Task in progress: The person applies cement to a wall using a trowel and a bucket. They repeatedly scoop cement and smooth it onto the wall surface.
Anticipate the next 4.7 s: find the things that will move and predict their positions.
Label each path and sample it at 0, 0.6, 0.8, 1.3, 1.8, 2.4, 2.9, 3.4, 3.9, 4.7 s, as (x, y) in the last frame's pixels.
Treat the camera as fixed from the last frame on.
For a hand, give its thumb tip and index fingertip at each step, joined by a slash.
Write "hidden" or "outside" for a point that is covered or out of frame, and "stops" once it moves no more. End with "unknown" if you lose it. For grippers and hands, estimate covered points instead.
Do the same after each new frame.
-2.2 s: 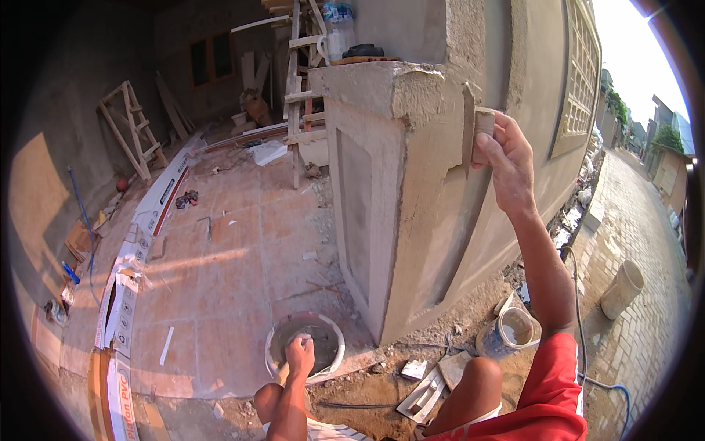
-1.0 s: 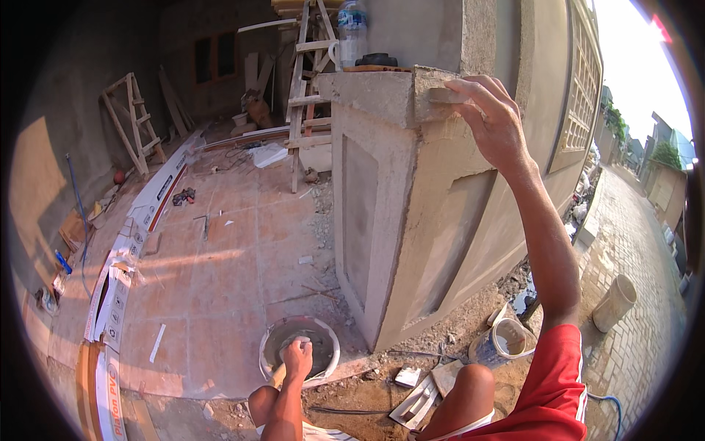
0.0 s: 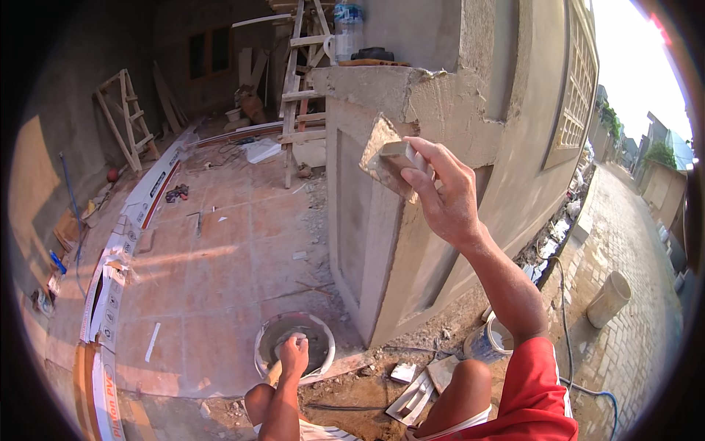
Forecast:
small rectangular finishing trowel with block handle: (392, 158) (433, 103) (426, 211) (490, 64) (410, 246) (517, 150) (476, 142) (517, 150) (480, 150) (470, 144)
left hand: (307, 340)/(303, 338) (306, 341)/(302, 339) (305, 341)/(303, 338) (302, 343)/(300, 340) (302, 345)/(299, 343) (290, 346)/(288, 345) (293, 346)/(291, 344) (282, 347)/(281, 345) (294, 346)/(292, 344) (298, 345)/(296, 342)
right hand: (410, 169)/(412, 139) (451, 110)/(438, 88) (443, 213)/(429, 193) (500, 70)/(495, 51) (426, 250)/(417, 232) (525, 152)/(521, 140) (479, 153)/(485, 139) (522, 151)/(522, 141) (486, 157)/(493, 143) (478, 154)/(482, 136)

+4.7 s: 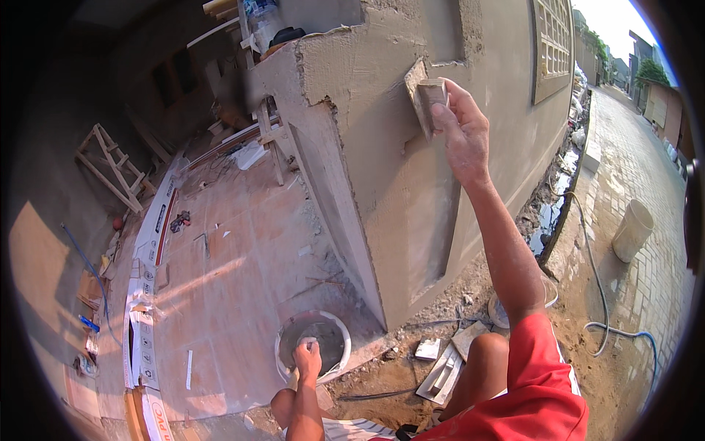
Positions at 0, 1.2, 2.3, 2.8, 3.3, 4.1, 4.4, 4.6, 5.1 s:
small rectangular finishing trowel with block handle: (425, 99) (398, 291) (463, 271) (461, 279) (462, 286) (393, 223) (392, 253) (392, 255) (386, 241)
left hand: (315, 343)/(313, 341) (313, 351)/(311, 349) (372, 253)/(371, 225) (367, 229)/(366, 227) (361, 222)/(362, 231) (358, 373)/(360, 367) (365, 381)/(368, 377) (367, 380)/(369, 377) (366, 386)/(369, 384)
right hand: (437, 108)/(437, 86) (411, 290)/(400, 277) (478, 267)/(463, 256) (474, 275)/(461, 264) (475, 282)/(463, 272) (410, 232)/(405, 212) (406, 258)/(390, 253) (412, 256)/(396, 250) (403, 248)/(385, 244)

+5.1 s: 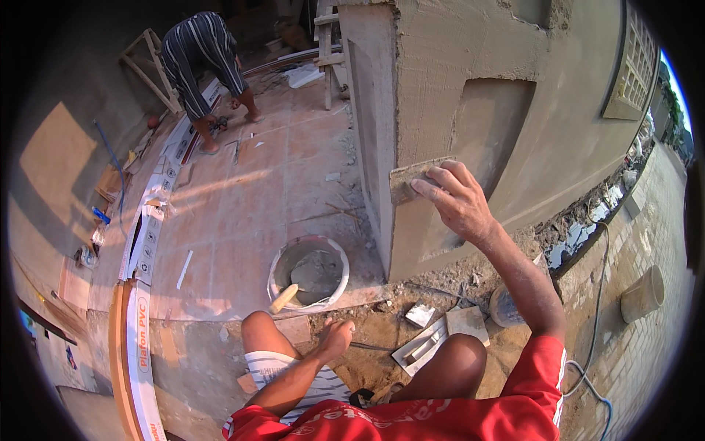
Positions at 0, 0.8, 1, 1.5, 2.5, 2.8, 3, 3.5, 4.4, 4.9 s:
small rectangular finishing trowel with block handle: (418, 182) (426, 125) (417, 204) (413, 233) (404, 271) (422, 263) (422, 229) (416, 243) (433, 179) (407, 256)
left hand: (348, 331)/(351, 330) (349, 343)/(352, 339) (348, 345)/(350, 341) (345, 343)/(349, 340) (346, 346)/(351, 343) (349, 349)/(354, 346) (353, 349)/(357, 345) stops
right hand: (433, 197)/(416, 184) (445, 136)/(431, 119) (432, 213)/(416, 202) (427, 245)/(415, 230) (412, 281)/(402, 269) (426, 266)/(421, 257) (424, 243)/(429, 229) (428, 254)/(419, 239) (448, 192)/(437, 177) (420, 265)/(408, 254)

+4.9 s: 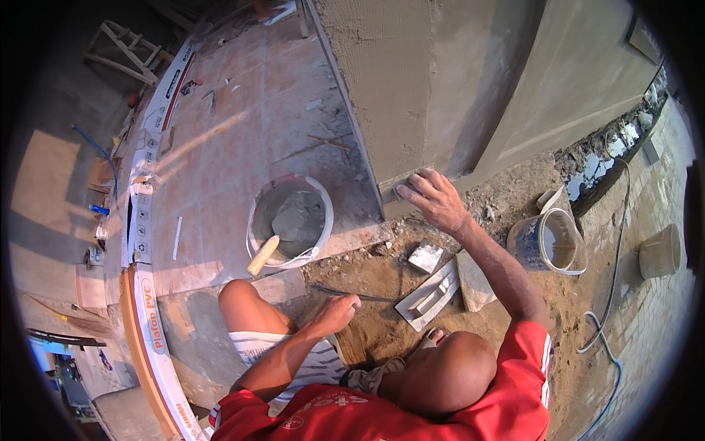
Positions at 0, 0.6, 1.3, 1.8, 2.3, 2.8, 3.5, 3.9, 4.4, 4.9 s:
small rectangular finishing trowel with block handle: (401, 191) (419, 166) (397, 84) (399, 195) (400, 192) (403, 131) outside (398, 110) (398, 209) (402, 188)
right hand: (419, 201)/(402, 188) (417, 183)/(427, 162) (431, 106)/(401, 83) (418, 208)/(399, 192) (422, 200)/(400, 184) (427, 148)/(403, 130) unknown

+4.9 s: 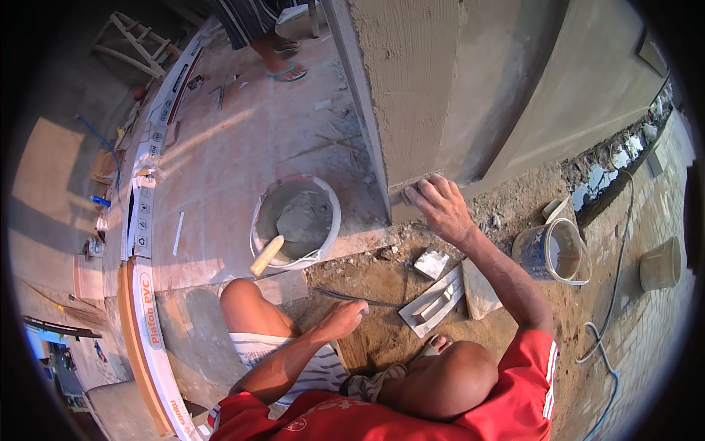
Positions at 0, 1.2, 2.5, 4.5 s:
small rectangular finishing trowel with block handle: (411, 193) (417, 233) (414, 218) (423, 231)
left hand: (358, 316)/(365, 310) (360, 321)/(366, 316) (362, 327)/(369, 324) (347, 323)/(351, 318)
right hand: (427, 205)/(410, 188) (421, 235)/(421, 228) (418, 219)/(421, 216) (425, 229)/(425, 223)

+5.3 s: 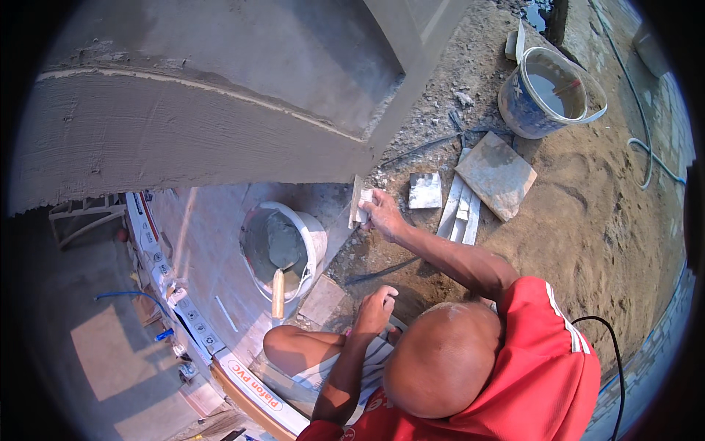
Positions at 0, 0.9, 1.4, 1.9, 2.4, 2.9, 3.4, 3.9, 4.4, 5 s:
small rectangular finishing trowel with block handle: (359, 203) (386, 164) (397, 177) (393, 173) (367, 166) (390, 168) (381, 172) (379, 158) (389, 163) (399, 164)
left hand: (390, 299)/(393, 292) (395, 298)/(397, 291) (396, 298)/(399, 290) (396, 299)/(398, 292) (399, 298)/(403, 290) (398, 297)/(403, 290) (402, 296)/(407, 287) stops
right hand: (361, 200)/(362, 194) (391, 156)/(388, 157) (406, 172)/(396, 166) (401, 172)/(393, 165) (375, 160)/(372, 157) (396, 163)/(390, 162) (394, 168)/(383, 165) (384, 152)/(377, 156) (397, 155)/(391, 159) (408, 161)/(401, 162)

